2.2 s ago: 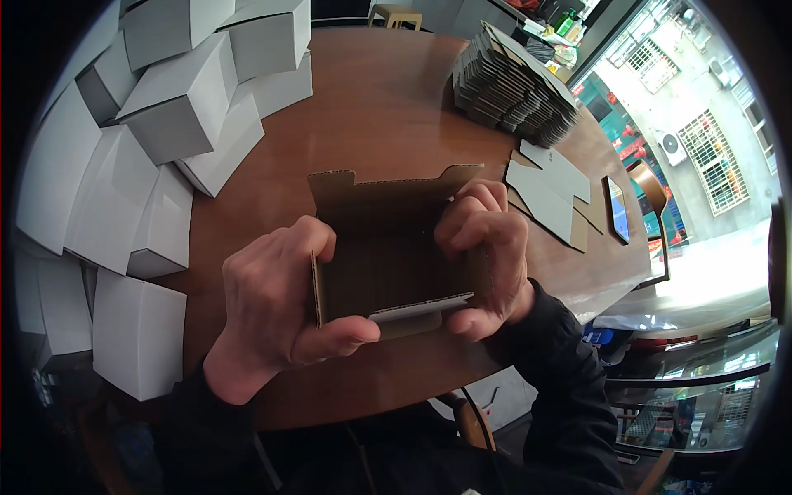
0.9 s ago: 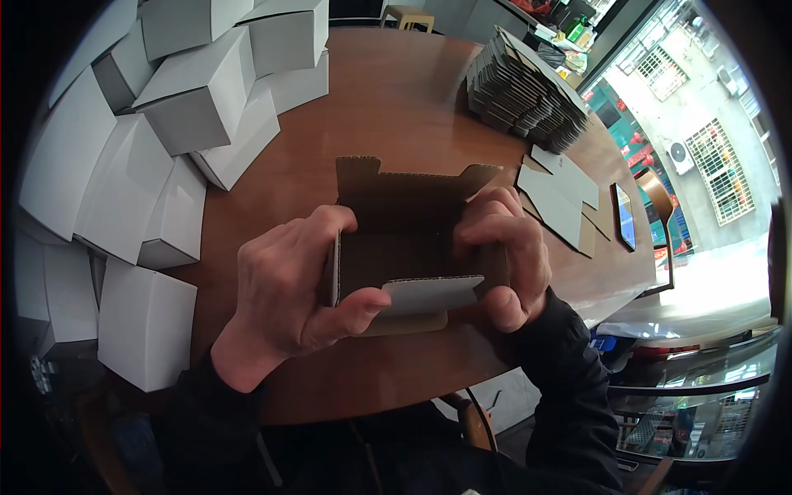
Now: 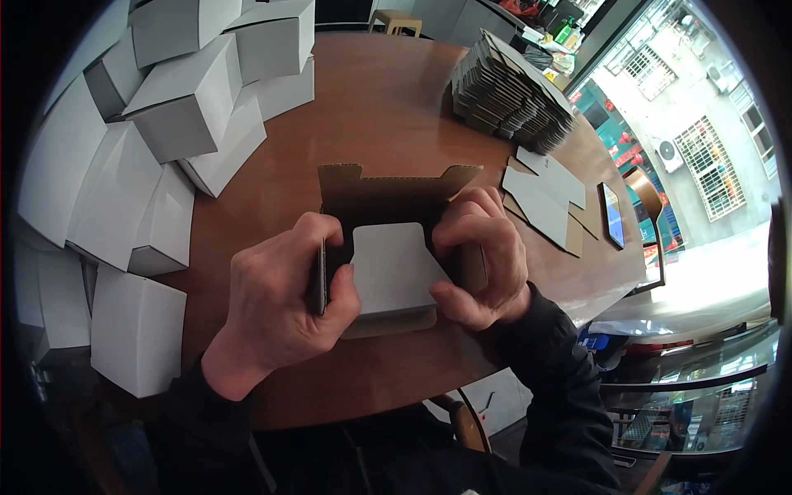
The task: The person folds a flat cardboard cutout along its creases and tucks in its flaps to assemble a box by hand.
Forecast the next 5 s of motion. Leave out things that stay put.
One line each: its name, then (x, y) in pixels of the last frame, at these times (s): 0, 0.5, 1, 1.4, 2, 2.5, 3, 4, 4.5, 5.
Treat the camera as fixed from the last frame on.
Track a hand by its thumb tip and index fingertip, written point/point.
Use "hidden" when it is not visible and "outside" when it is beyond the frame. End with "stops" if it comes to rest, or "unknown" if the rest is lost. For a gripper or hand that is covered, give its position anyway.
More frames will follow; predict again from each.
left hand: (338, 271)/(338, 250) (370, 281)/(342, 242) (393, 306)/(343, 245) (359, 278)/(339, 244) (386, 299)/(345, 251) (391, 313)/(345, 254) (393, 303)/(347, 247) (393, 303)/(346, 253) (366, 292)/(343, 253) (346, 276)/(339, 246)
right hand: (429, 277)/(434, 237) (418, 277)/(418, 232) (401, 297)/(402, 228) (411, 286)/(399, 229) (440, 254)/(427, 214) (433, 258)/(417, 217) (440, 284)/(416, 217) (460, 284)/(424, 211) (470, 281)/(433, 209) (427, 290)/(410, 214)

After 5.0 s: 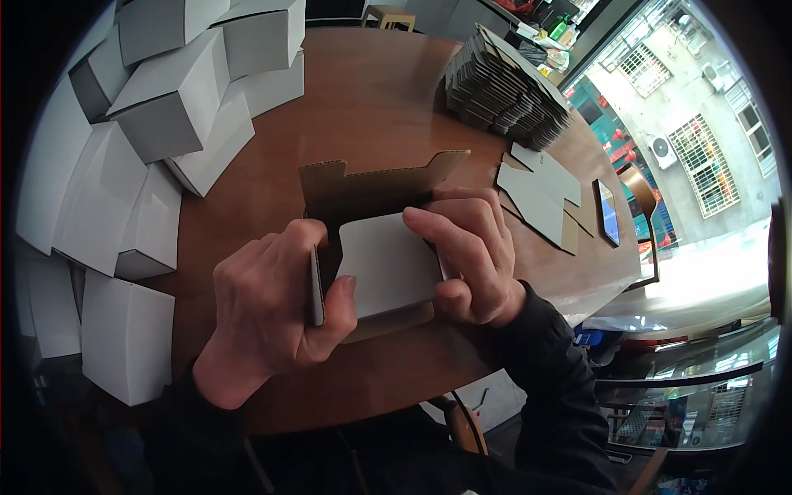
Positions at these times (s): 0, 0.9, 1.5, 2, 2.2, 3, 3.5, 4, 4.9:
white cardboard box with open brown flaps: (381, 249) (374, 249) (384, 248) (376, 247) (375, 242) (370, 239) (367, 240) (368, 240) (362, 247)
left hand: (336, 279)/(328, 248) (320, 277)/(319, 251) (337, 278)/(315, 250) (331, 273)/(317, 246) (332, 268)/(321, 232) (367, 286)/(341, 199) (362, 288)/(336, 221) (360, 284)/(334, 222) (362, 283)/(330, 232)
right hand: (421, 294)/(402, 214) (404, 277)/(398, 219) (483, 260)/(461, 194) (417, 277)/(405, 203) (413, 274)/(411, 202) (399, 285)/(376, 226) (398, 280)/(373, 226) (396, 278)/(372, 228) (390, 287)/(368, 231)

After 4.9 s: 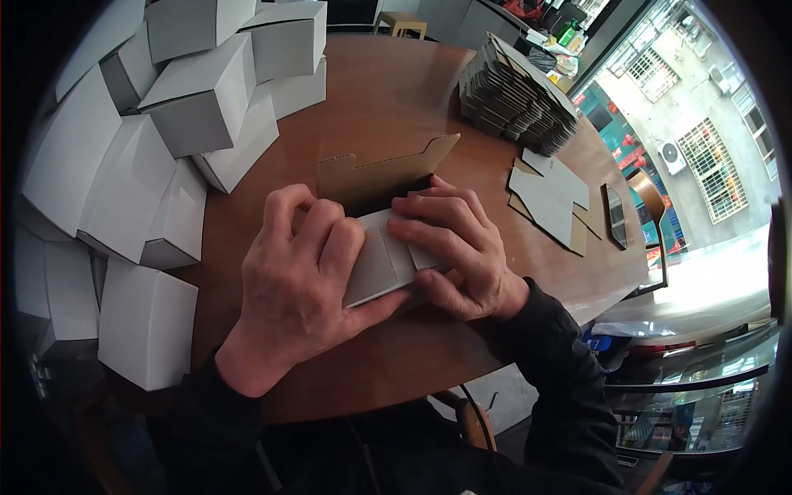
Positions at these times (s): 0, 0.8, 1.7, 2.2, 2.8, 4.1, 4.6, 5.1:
white cardboard box with open brown flaps: (386, 240) (406, 231) (396, 233) (394, 232) (392, 230) (407, 206) (461, 151) (461, 151)
left hand: (384, 275)/(358, 225) (398, 272)/(351, 228) (394, 271)/(353, 227) (396, 275)/(356, 223) (395, 273)/(358, 226) (358, 247)/(353, 197) (307, 376)/(304, 360) (327, 430)/(323, 424)
right hand: (410, 278)/(392, 226) (618, 214)/(632, 224) (609, 216)/(627, 226) (611, 229)/(623, 235) (631, 264)/(625, 247) (619, 257)/(625, 231) (444, 289)/(422, 272) (432, 290)/(408, 271)

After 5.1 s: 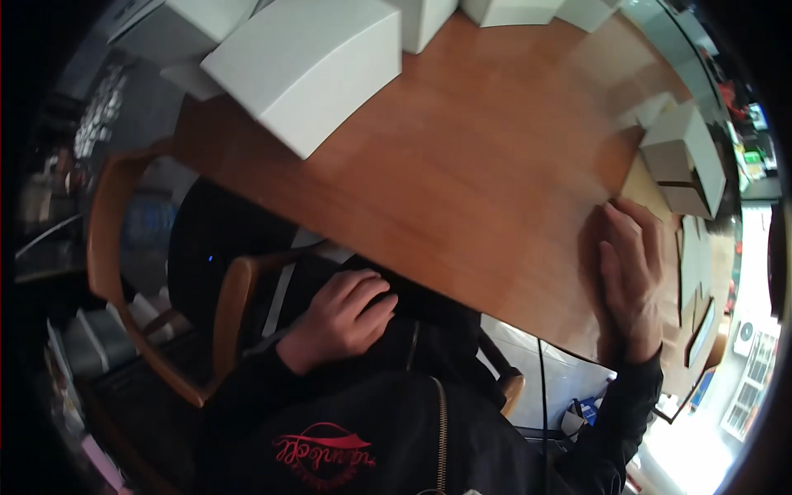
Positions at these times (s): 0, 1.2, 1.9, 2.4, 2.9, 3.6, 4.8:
left hand: (389, 308)/(393, 299) (347, 292)/(333, 297) (334, 291)/(326, 281) (333, 283)/(323, 283) (330, 298)/(318, 303) (318, 308)/(307, 316) (119, 453)/(115, 463)
right hand: (606, 248)/(606, 214) (602, 274)/(588, 254) (676, 331)/(573, 287) unknown

